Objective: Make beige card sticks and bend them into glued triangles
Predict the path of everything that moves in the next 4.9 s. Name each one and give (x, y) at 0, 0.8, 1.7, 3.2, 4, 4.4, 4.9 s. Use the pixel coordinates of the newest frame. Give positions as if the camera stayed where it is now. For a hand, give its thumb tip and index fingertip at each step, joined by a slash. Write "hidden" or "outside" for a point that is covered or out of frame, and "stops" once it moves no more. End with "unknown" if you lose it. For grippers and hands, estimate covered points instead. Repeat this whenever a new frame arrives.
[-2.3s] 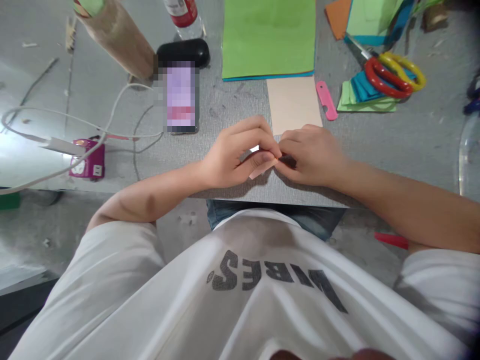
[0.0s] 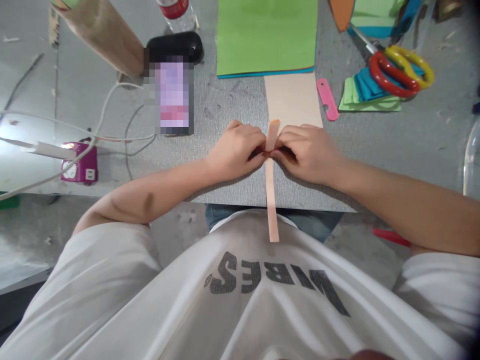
folded beige card strip: (271, 178) (264, 144) (265, 158) (262, 160) (258, 159) (258, 152) (252, 156)
left hand: (266, 152)/(259, 155) (257, 143)/(254, 149) (254, 156)/(289, 147) (279, 180)/(268, 175) (272, 174)/(267, 139) (285, 164)/(265, 116) (278, 147)/(262, 123)
right hand: (272, 151)/(272, 155) (264, 170)/(265, 174) (269, 166)/(262, 167) (265, 174)/(266, 176) (262, 177)/(265, 179) (263, 168)/(264, 174) (258, 169)/(260, 172)

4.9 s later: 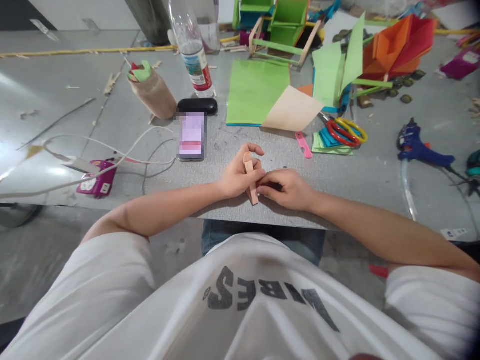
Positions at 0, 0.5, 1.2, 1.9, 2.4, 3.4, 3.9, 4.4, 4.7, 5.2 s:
folded beige card strip: (251, 179) (249, 178) (255, 178) (258, 181) (259, 182) (259, 183) (257, 184) (253, 178) (251, 171) (257, 168)
blue hot glue gun: (419, 147) (419, 147) (373, 136) (303, 154) (294, 154) (289, 150) (352, 141) (402, 133) stops
left hand: (271, 172)/(259, 156) (264, 178)/(257, 158) (274, 182)/(260, 155) (282, 181)/(268, 170) (285, 182)/(268, 171) (283, 188)/(270, 173) (282, 192)/(266, 173) (277, 173)/(253, 157) (274, 158)/(249, 149) (270, 166)/(256, 152)
right hand: (256, 190)/(257, 193) (419, 143)/(430, 122) (356, 150)/(366, 142) (298, 174)/(298, 170) (288, 175)/(300, 172) (287, 176)/(302, 171) unknown

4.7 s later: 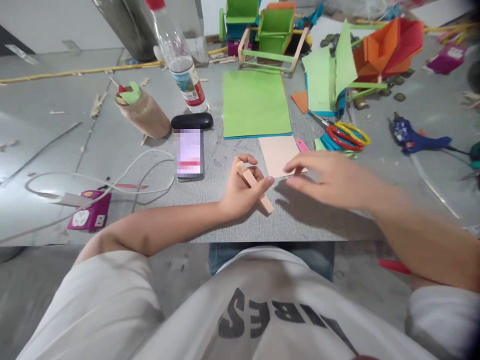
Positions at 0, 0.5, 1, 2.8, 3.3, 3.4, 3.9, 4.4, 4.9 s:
folded beige card strip: (257, 189) (264, 185) (274, 189) (270, 201) (272, 205) (271, 204) (278, 198) (278, 199) (282, 198)
left hand: (282, 176)/(252, 165) (278, 184)/(259, 167) (271, 191)/(275, 174) (286, 216)/(280, 183) (283, 208)/(283, 175) unknown
right hand: (285, 183)/(285, 177) (265, 188)/(269, 188) (277, 184)/(279, 190) (269, 205)/(274, 203) (271, 205)/(274, 202) (272, 207)/(274, 206) (280, 196)/(283, 197) (280, 203)/(279, 195) (288, 196)/(287, 193)

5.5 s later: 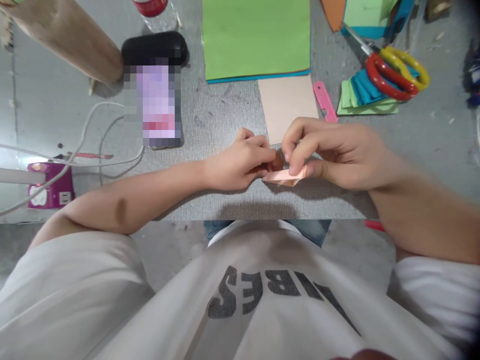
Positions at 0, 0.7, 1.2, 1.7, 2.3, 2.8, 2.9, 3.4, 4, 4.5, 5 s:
folded beige card strip: (285, 177) (282, 185) (282, 186) (283, 185) (282, 190) (284, 173) (284, 170) (283, 163) (274, 158) (274, 152) (277, 158)
left hand: (268, 170)/(272, 176) (266, 177)/(269, 183) (270, 183)/(267, 185) (270, 182)/(268, 185) (270, 183)/(267, 186) (276, 189)/(270, 176) (277, 186)/(270, 176) (282, 178)/(267, 167) (290, 182)/(272, 163) (292, 166)/(270, 161) (289, 157)/(271, 160)
right hand: (295, 185)/(291, 178) (295, 199)/(286, 192) (298, 202)/(289, 194) (295, 198)/(290, 190) (296, 198)/(289, 200) (304, 169)/(299, 171) (310, 165)/(301, 167) (308, 157)/(296, 155) (290, 149)/(288, 147) (285, 144)/(279, 149) (286, 147)/(284, 158)

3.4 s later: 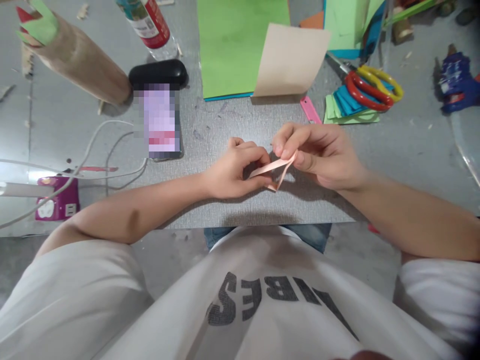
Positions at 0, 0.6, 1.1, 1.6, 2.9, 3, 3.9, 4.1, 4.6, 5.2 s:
folded beige card strip: (275, 171) (267, 167) (266, 161) (268, 167) (267, 150) (257, 154) (276, 164) (278, 165) (273, 155) (276, 159)
left hand: (276, 184)/(261, 174) (281, 188)/(266, 171) (282, 173)/(264, 169) (277, 166)/(264, 168) (264, 174)/(256, 171) (261, 175)/(254, 173) (267, 180)/(260, 181) stops
right hand: (293, 165)/(285, 163) (279, 158)/(278, 156) (274, 154)/(271, 158) (274, 157)/(275, 166) (272, 150)/(273, 151) (272, 151)/(270, 149) (273, 156)/(272, 160) (272, 155)/(270, 157) (275, 160)/(268, 139) (317, 120)/(313, 137)

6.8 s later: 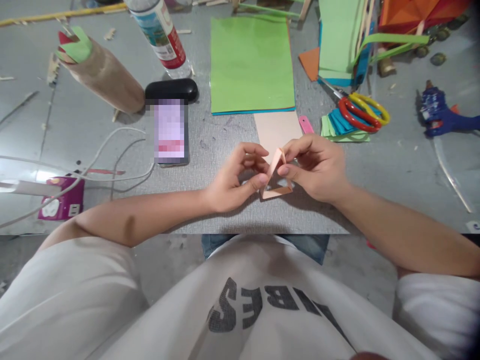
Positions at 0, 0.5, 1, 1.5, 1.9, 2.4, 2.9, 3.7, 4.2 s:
folded beige card strip: (275, 178) (275, 184) (275, 194) (275, 195) (290, 174) (312, 157) (328, 148) (322, 174) (317, 184)
left hand: (273, 182)/(264, 163) (274, 198)/(271, 181) (273, 208)/(274, 195) (273, 206)/(273, 195) (273, 211)/(266, 190) (267, 187)/(263, 182) (258, 178)/(253, 170) (265, 177)/(265, 175) (265, 179)/(268, 175)
right hand: (273, 175)/(285, 165) (271, 198)/(279, 182) (270, 208)/(276, 192) (271, 210)/(277, 195) (273, 200)/(290, 204) (281, 199)/(275, 201) (258, 212)/(281, 199) (271, 189)/(273, 186) (269, 189)/(269, 185)

